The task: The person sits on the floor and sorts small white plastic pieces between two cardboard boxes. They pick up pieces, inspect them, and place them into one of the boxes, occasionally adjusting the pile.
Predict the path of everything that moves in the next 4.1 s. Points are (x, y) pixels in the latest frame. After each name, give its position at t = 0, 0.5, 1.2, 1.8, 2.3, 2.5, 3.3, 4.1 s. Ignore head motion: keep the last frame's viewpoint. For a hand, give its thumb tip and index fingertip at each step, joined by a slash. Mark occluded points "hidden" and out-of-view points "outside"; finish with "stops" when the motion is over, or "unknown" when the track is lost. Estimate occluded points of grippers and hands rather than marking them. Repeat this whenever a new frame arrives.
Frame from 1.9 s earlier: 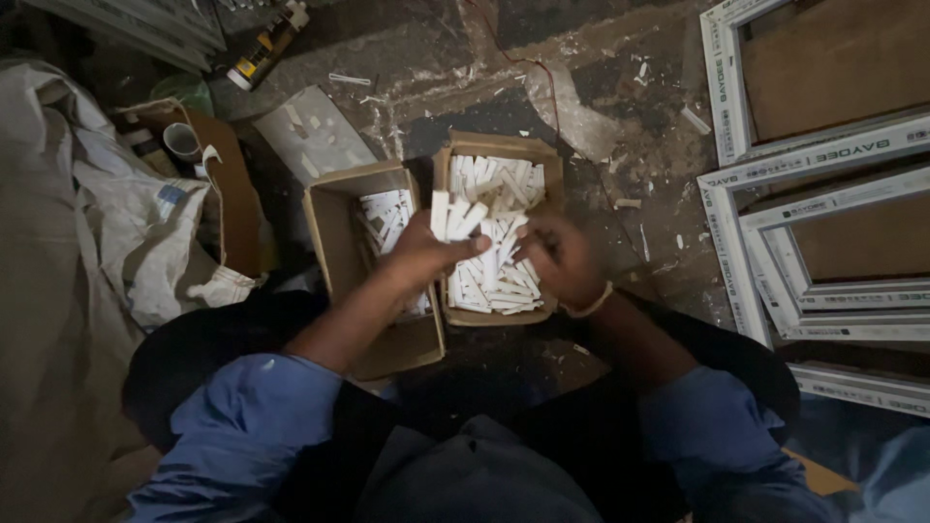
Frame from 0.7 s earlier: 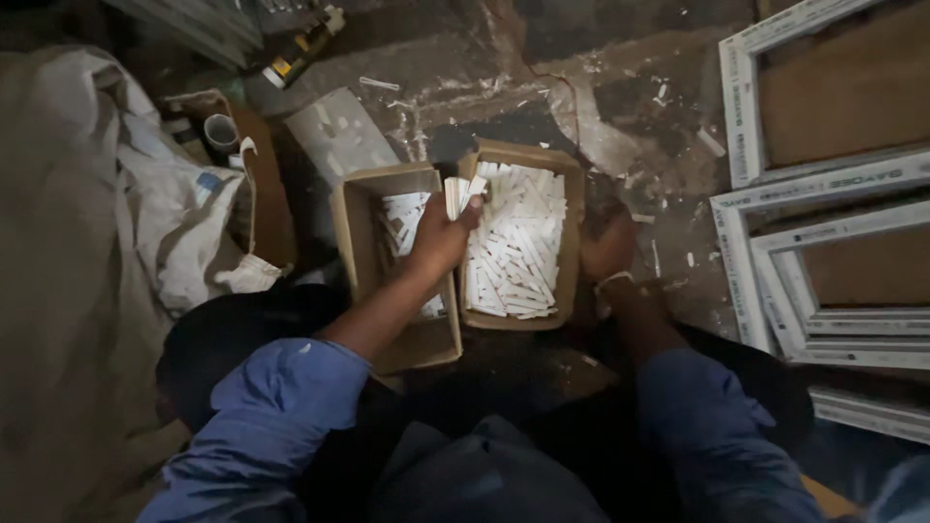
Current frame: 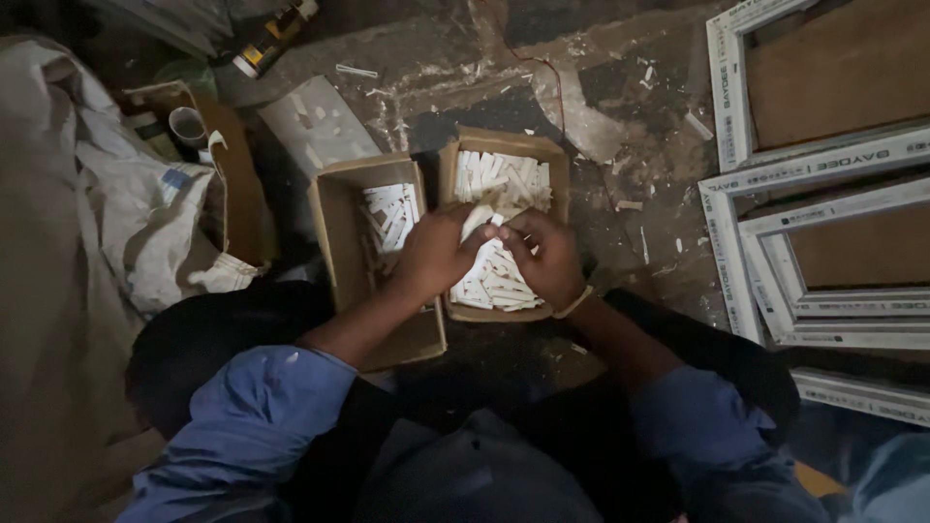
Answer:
bunch of white plastic strips: (477, 221) (468, 213) (466, 219) (477, 238) (483, 264) (499, 298) (440, 210) (472, 216)
left hand: (494, 231)/(474, 222) (495, 224)/(488, 219) (490, 235)/(491, 225) (491, 252)/(494, 224) (494, 285)/(510, 265) (506, 317)/(519, 300) (473, 216)/(464, 209) (490, 236)/(481, 215)
right hand: (498, 232)/(502, 235) (494, 230)/(506, 238) (497, 245)/(488, 239) (490, 256)/(489, 261) (512, 277)/(477, 242) (510, 274)/(497, 262) (475, 263)/(472, 234) (522, 207)/(515, 195)

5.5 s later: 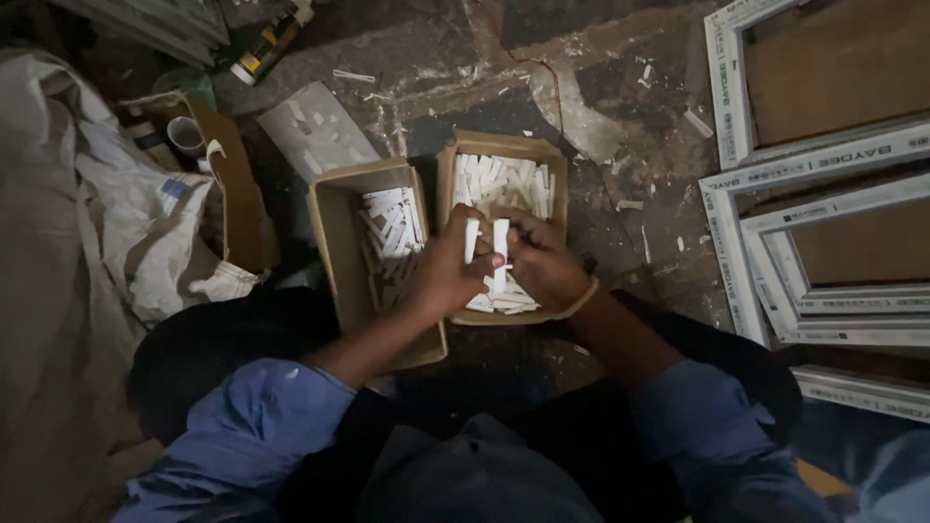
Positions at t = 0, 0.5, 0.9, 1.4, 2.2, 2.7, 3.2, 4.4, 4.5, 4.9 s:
bunch of white plastic strips: (474, 241) (466, 229) (459, 239) (429, 215) (450, 222) (463, 210) (462, 209) (483, 207) stops
left hand: (498, 257)/(481, 228) (495, 242)/(488, 228) (489, 251)/(488, 243) (453, 219)/(457, 221) (472, 223)/(462, 204) (468, 225)/(461, 207) (461, 225)/(458, 210) (471, 208)/(463, 177) (472, 209)/(465, 183) (478, 220)/(478, 189)
right hand: (509, 246)/(495, 221) (494, 251)/(489, 231) (495, 258)/(495, 245) (510, 248)/(515, 237) (507, 231)/(490, 222) (536, 192)/(542, 172) (481, 245)/(473, 226) (492, 231)/(494, 219) (496, 231)/(499, 221) (495, 238)/(509, 234)

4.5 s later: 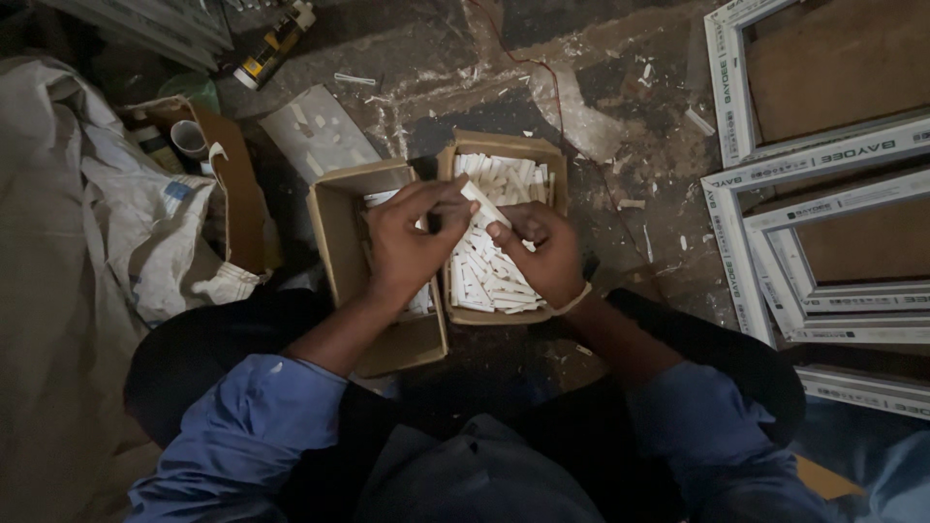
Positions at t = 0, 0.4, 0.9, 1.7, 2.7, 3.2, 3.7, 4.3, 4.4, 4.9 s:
bunch of white plastic strips: (482, 205) (488, 208) (422, 191) hidden hidden hidden hidden hidden hidden hidden
small white plastic strip: hidden hidden hidden hidden hidden hidden hidden hidden (442, 318) (472, 298)
left hand: (471, 208)/(463, 181) (477, 219)/(476, 187) (415, 190)/(402, 166) (405, 181)/(393, 164) (389, 201)/(373, 192) (406, 238)/(389, 228) (402, 256)/(384, 235) (420, 294)/(413, 256) (428, 299)/(418, 258) (431, 272)/(424, 247)
right hand: (495, 230)/(498, 220) (494, 237)/(508, 232) (600, 189)/(609, 175) (475, 237)/(468, 217) (574, 262)/(568, 241) (553, 240)/(538, 242) (559, 260)/(553, 260) (524, 270)/(516, 266) (475, 305)/(469, 282) (476, 296)/(463, 272)

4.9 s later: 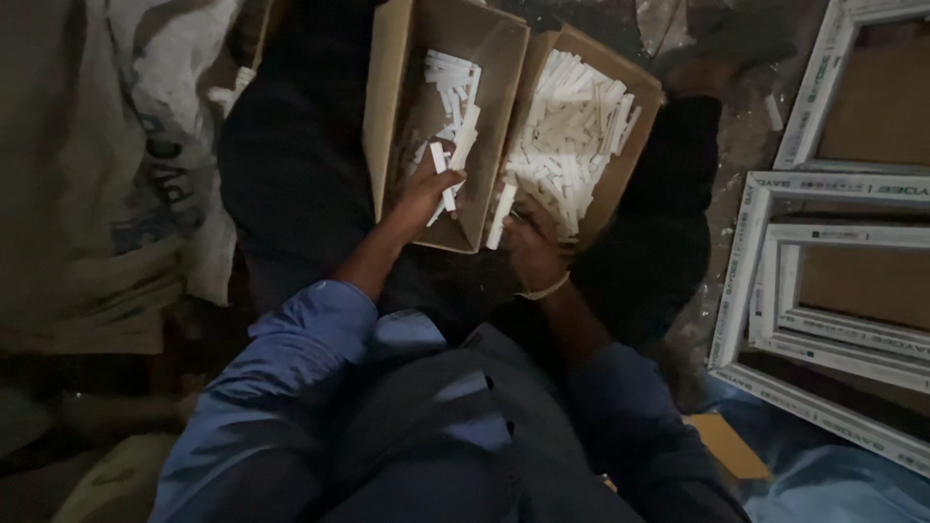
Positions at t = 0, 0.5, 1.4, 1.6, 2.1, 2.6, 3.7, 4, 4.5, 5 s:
bunch of white plastic strips: (443, 176) (443, 164) (471, 198) (462, 205) (444, 174) (456, 178) (456, 179) (406, 143) (444, 174) (453, 175)
small white plastic strip: (501, 215) (510, 216) (512, 188) (515, 203) (511, 212) (484, 215) (468, 220) (555, 178) hidden hidden
left hand: (463, 175)/(461, 146) (457, 167)/(452, 157) (467, 199)/(485, 183) (464, 212)/(485, 192) (473, 191)/(466, 184) (485, 197)/(479, 180) (474, 196)/(473, 192) (438, 158)/(438, 158) (470, 195)/(471, 178) (461, 172)/(471, 182)
right hand: (508, 214)/(499, 185) (530, 195)/(514, 177) (520, 189)/(518, 170) (496, 199)/(505, 174) (511, 195)/(506, 170) (491, 192)/(486, 188) (487, 209)/(485, 210) (568, 183)/(559, 176) (480, 207)/(479, 193) (575, 161)/(578, 155)

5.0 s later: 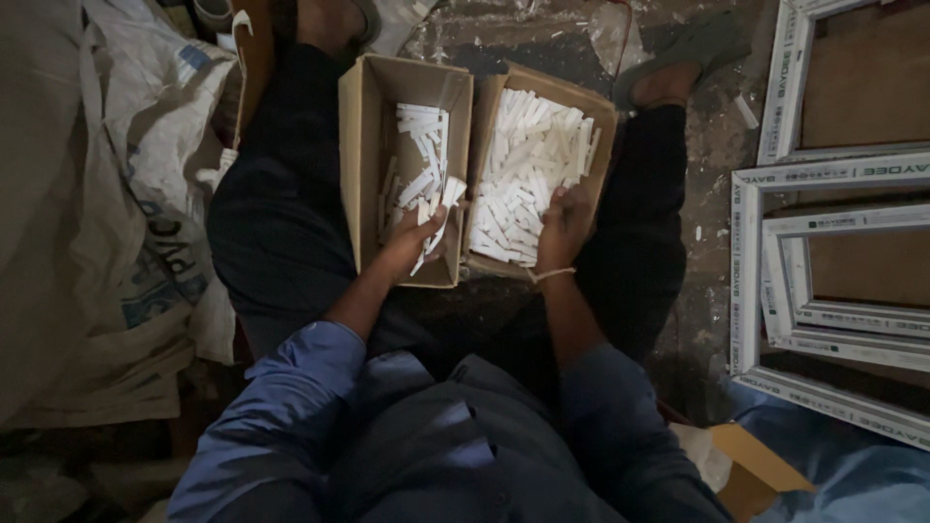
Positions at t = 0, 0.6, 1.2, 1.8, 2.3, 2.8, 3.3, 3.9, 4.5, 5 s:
bunch of white plastic strips: (436, 214) (437, 211) (440, 219) (445, 211) (429, 211) (440, 231) (407, 210) (470, 197) (476, 210) (474, 234)
left hand: (443, 209)/(455, 217) (449, 213)/(442, 210) (465, 234)/(460, 224) (456, 216)/(460, 206) (450, 211)/(452, 208) (462, 228)/(460, 224) (409, 183)/(416, 193) (497, 192)/(491, 175) (485, 211)/(494, 191) (484, 275)/(483, 184)
right hand: (551, 185)/(556, 179) (507, 213)/(502, 208) (466, 234)/(467, 227) (503, 207)/(506, 203) (475, 230)/(476, 226) (469, 239)/(472, 235) (527, 216)/(526, 219) (547, 195)/(524, 199) (482, 228)/(481, 228) (480, 236)/(480, 239)

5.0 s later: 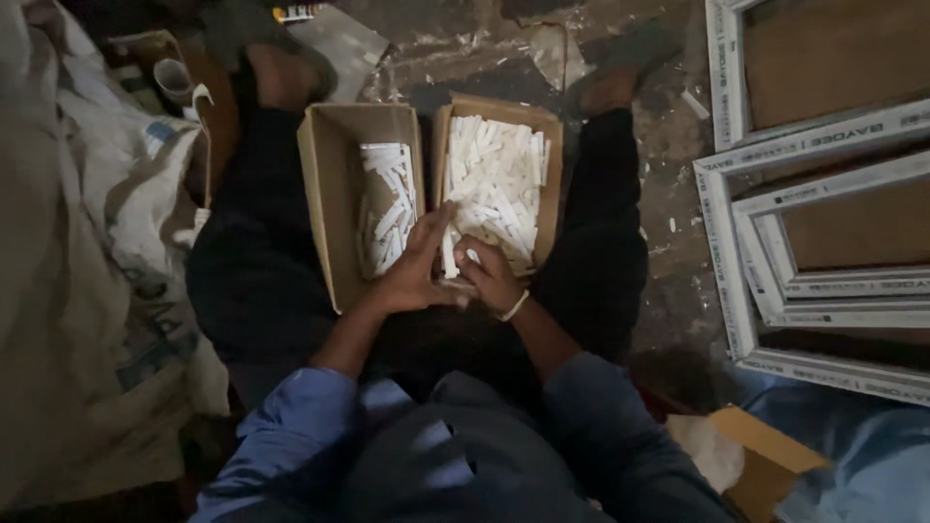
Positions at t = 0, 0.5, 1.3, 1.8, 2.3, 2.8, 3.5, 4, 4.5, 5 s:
bunch of white plastic strips: (449, 254) (448, 246) (441, 253) (472, 256) (470, 242) (489, 218) (494, 205) (491, 201) (416, 171) hidden
left hand: (464, 293)/(449, 206) (456, 288)/(452, 203) (446, 296)/(447, 219) (475, 298)/(481, 232) (462, 273)/(466, 222) (504, 254)/(486, 177) (516, 242)/(513, 174) (516, 247)/(502, 164) (462, 201)/(427, 173) (535, 228)/(528, 166)
right hand: (456, 256)/(457, 259) (455, 255)/(456, 257) (451, 264)/(451, 268) (484, 249)/(477, 235) (503, 229)/(499, 236) (520, 200)/(515, 204) (501, 202)/(498, 186) (495, 185)/(492, 185) (515, 177)/(516, 183) (524, 199)/(524, 190)

